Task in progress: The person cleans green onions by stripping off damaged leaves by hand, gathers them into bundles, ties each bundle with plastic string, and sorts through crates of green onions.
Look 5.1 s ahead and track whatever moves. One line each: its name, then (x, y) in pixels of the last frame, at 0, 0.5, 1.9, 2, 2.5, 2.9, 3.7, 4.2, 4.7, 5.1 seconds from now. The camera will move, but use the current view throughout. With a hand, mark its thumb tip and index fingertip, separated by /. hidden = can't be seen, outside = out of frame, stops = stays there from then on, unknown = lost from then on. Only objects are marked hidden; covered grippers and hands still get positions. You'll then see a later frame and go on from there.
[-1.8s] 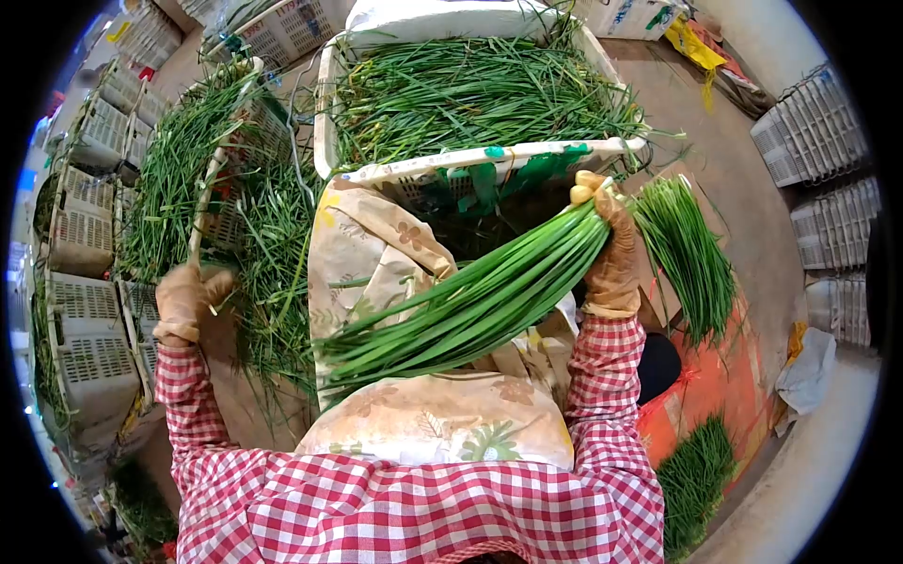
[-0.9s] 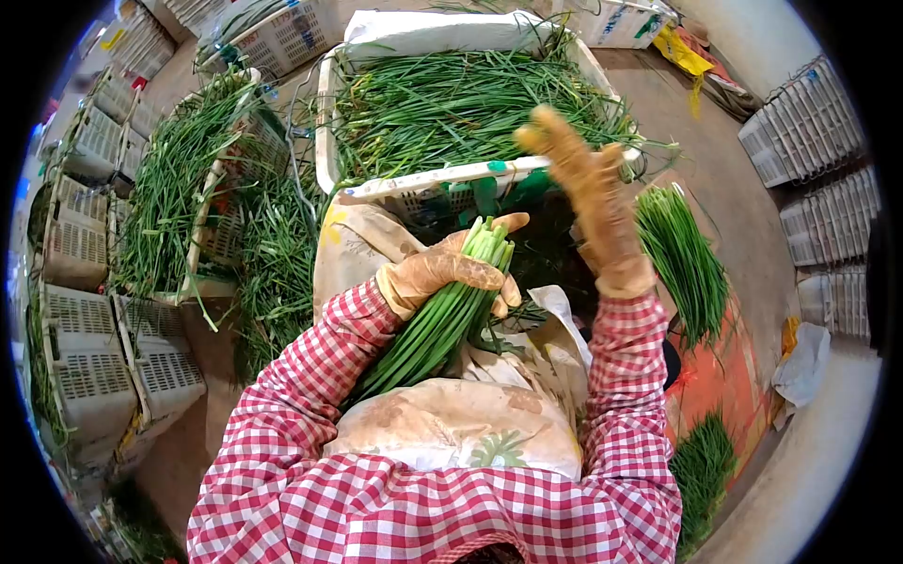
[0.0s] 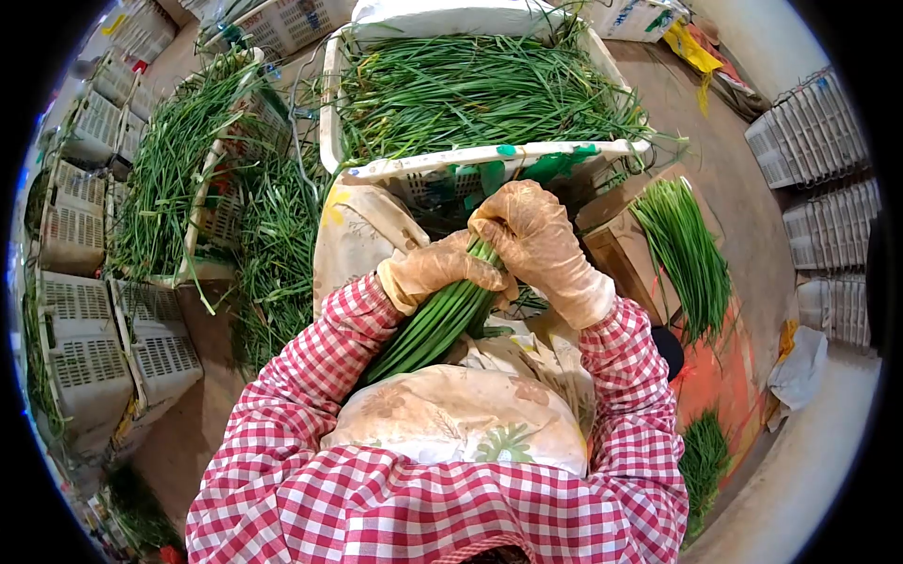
handful of green onions: (440, 313) (417, 300) (61, 155) (188, 103) (360, 216) (354, 212) (348, 212) (334, 216) (348, 218) (552, 126)
single green onion leaf: hidden (619, 149) (605, 242) (603, 239) (587, 236) (561, 228) (536, 230) (562, 221) (540, 257) hidden
left hand: (501, 285)/(521, 267) (467, 275)/(502, 216) unknown
right hand: (479, 227)/(480, 220) (762, 99)/(769, 103) (482, 248)/(484, 222) (483, 246)/(486, 223) (496, 279)/(501, 264) (493, 274)/(497, 260) (419, 222)/(434, 226) (496, 285)/(504, 288) (552, 277)/(554, 271) (543, 297)/(622, 131)

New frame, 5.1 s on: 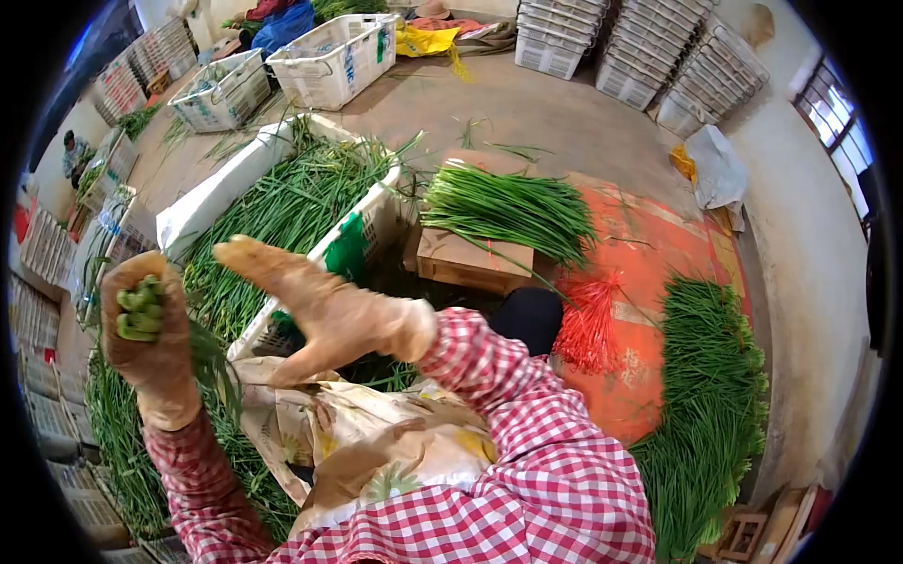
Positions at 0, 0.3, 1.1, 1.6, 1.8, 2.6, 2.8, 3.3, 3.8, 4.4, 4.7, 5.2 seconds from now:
handful of green onions: (167, 327) (194, 313) (601, 225) (583, 193) (584, 190) (558, 174) (506, 177) (502, 188) hidden hidden hidden hidden
red plastic string: (490, 251) (490, 251) (490, 251) (490, 251) (490, 251) (490, 251) (490, 251) (490, 251) (490, 251) (491, 270) (492, 278) (500, 274)
left hand: (173, 278)/(156, 261) (151, 285)/(164, 257) (453, 269)/(455, 254) (446, 163)/(445, 168) (471, 149)/(475, 142) (349, 313)/(345, 319) (341, 350)/(329, 358) (470, 211)/(470, 206) (486, 179)/(480, 166) (482, 199)/(474, 193) (491, 183)/(484, 186) (488, 235)/(491, 237)
right hand: (275, 381)/(239, 256) (220, 349)/(205, 224) (592, 228)/(604, 216) (579, 202)/(586, 186) (576, 199)/(585, 183) (563, 189)/(566, 165) (509, 188)/(510, 159) (474, 219)/(480, 179) (493, 194)/(503, 170) (469, 170)/(471, 173) (460, 174)/(458, 175) (466, 172)/(462, 176)

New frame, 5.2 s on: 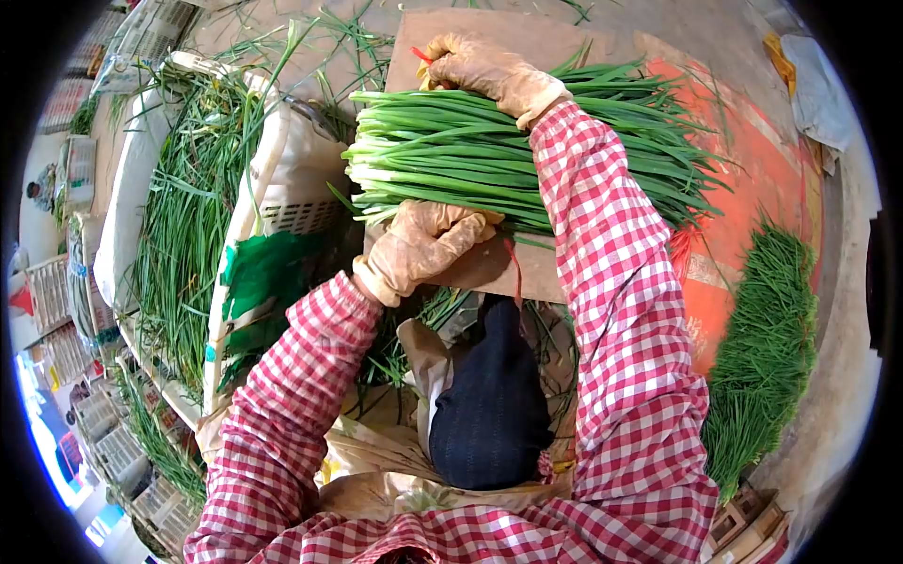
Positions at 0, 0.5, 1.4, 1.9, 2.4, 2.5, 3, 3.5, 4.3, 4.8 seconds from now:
red plastic string: (514, 261) (513, 289) (495, 189) (429, 97) (433, 92) (432, 93) (434, 90) (438, 94) (444, 89) (447, 87)
left hand: (478, 233)/(487, 230) (494, 268)/(514, 251) (465, 186)/(477, 193) (438, 119)/(448, 125) (431, 108)/(454, 118) (438, 108)/(463, 119) (429, 100)/(435, 111) (436, 96)/(438, 107) (441, 92)/(440, 100) (445, 91)/(447, 99)
right hand: (425, 72)/(423, 76) (416, 70)/(418, 77) (423, 92)/(429, 89) (419, 97)/(429, 92) (430, 97)/(427, 98) (429, 98)/(430, 99) (428, 98)/(434, 97) (433, 97)/(434, 95) (439, 95)/(443, 91) (442, 93)/(446, 88)

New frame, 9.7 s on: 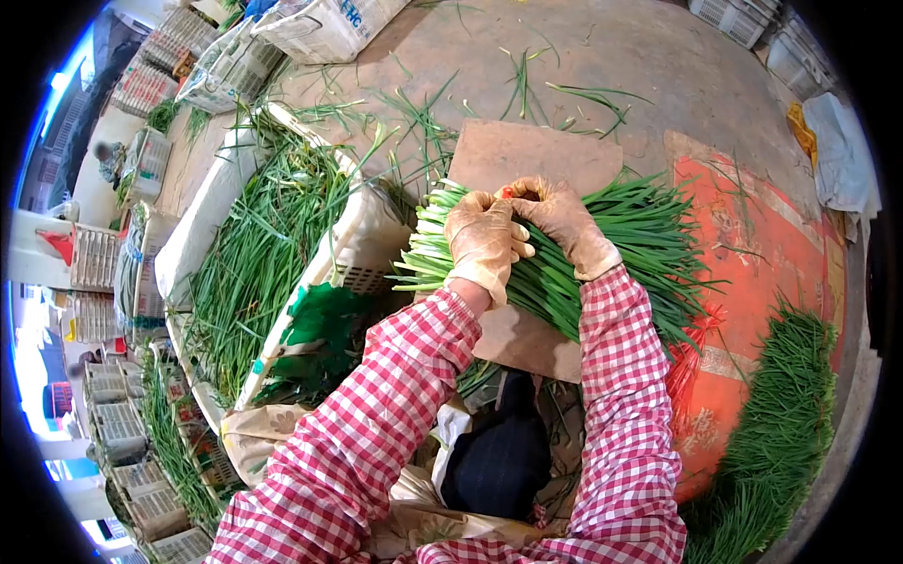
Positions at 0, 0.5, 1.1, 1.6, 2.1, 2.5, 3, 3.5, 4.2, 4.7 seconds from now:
large bundle of green onions: (543, 254) (543, 257) (543, 258) (568, 264) (548, 278) (572, 276) (554, 280) (544, 273) (549, 259) (544, 237)
red plastic string: (506, 193) (506, 201) (501, 231) (496, 261) (526, 289) (498, 301) (496, 311) (487, 286) (482, 274) (484, 252)
left hand: (506, 199)/(510, 207) (508, 200)/(512, 204) (507, 205)/(503, 212) (470, 314)/(482, 205) (471, 334)/(446, 258) (488, 367)/(470, 254) (461, 308)/(489, 241) (475, 308)/(491, 248) (474, 238)/(476, 224) (479, 224)/(469, 221)
right hand: (505, 202)/(503, 198) (516, 202)/(500, 199) (507, 202)/(507, 203) (518, 229)/(521, 224) (556, 268)/(552, 267) (514, 290)/(521, 281) (617, 303)/(628, 278) (501, 296)/(507, 291) (558, 266)/(571, 239) (501, 281)/(507, 249)

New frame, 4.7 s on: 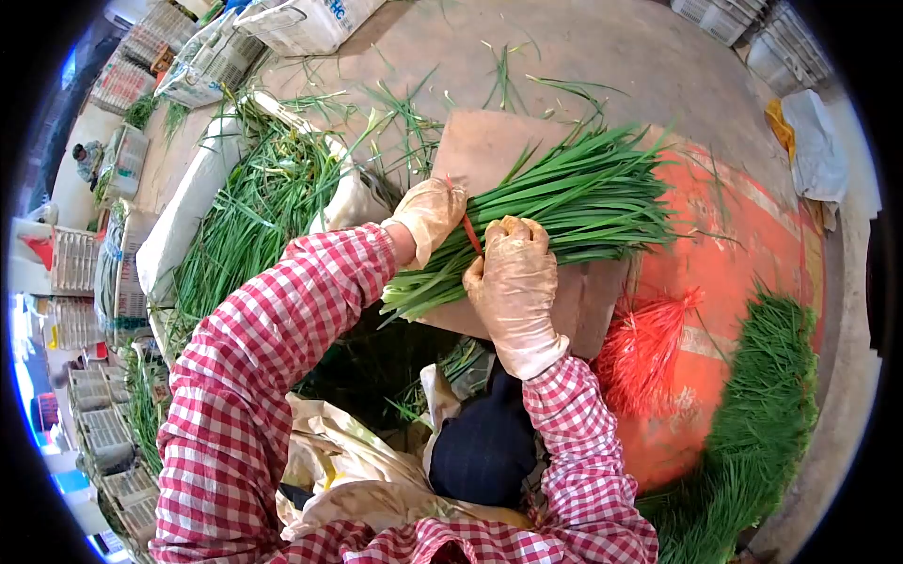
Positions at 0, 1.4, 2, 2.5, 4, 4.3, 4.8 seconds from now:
large bundle of green onions: (529, 219) (545, 200) (534, 109) (563, 107) (554, 222) (552, 231) (545, 225)
red plastic string: (471, 234) (474, 266) (468, 249) (465, 237) hidden hidden (495, 272)
left hand: (465, 208)/(455, 205) (439, 209)/(455, 220) (468, 218)/(466, 193) (448, 175)/(466, 174) (454, 169)/(466, 154) (500, 301)/(484, 205) (497, 277)/(480, 232)
right hand: (489, 260)/(495, 229) (439, 318)/(457, 288) (488, 277)/(487, 233) (503, 262)/(501, 238) (486, 201)/(470, 215) (504, 219)/(493, 230) (493, 328)/(496, 328)

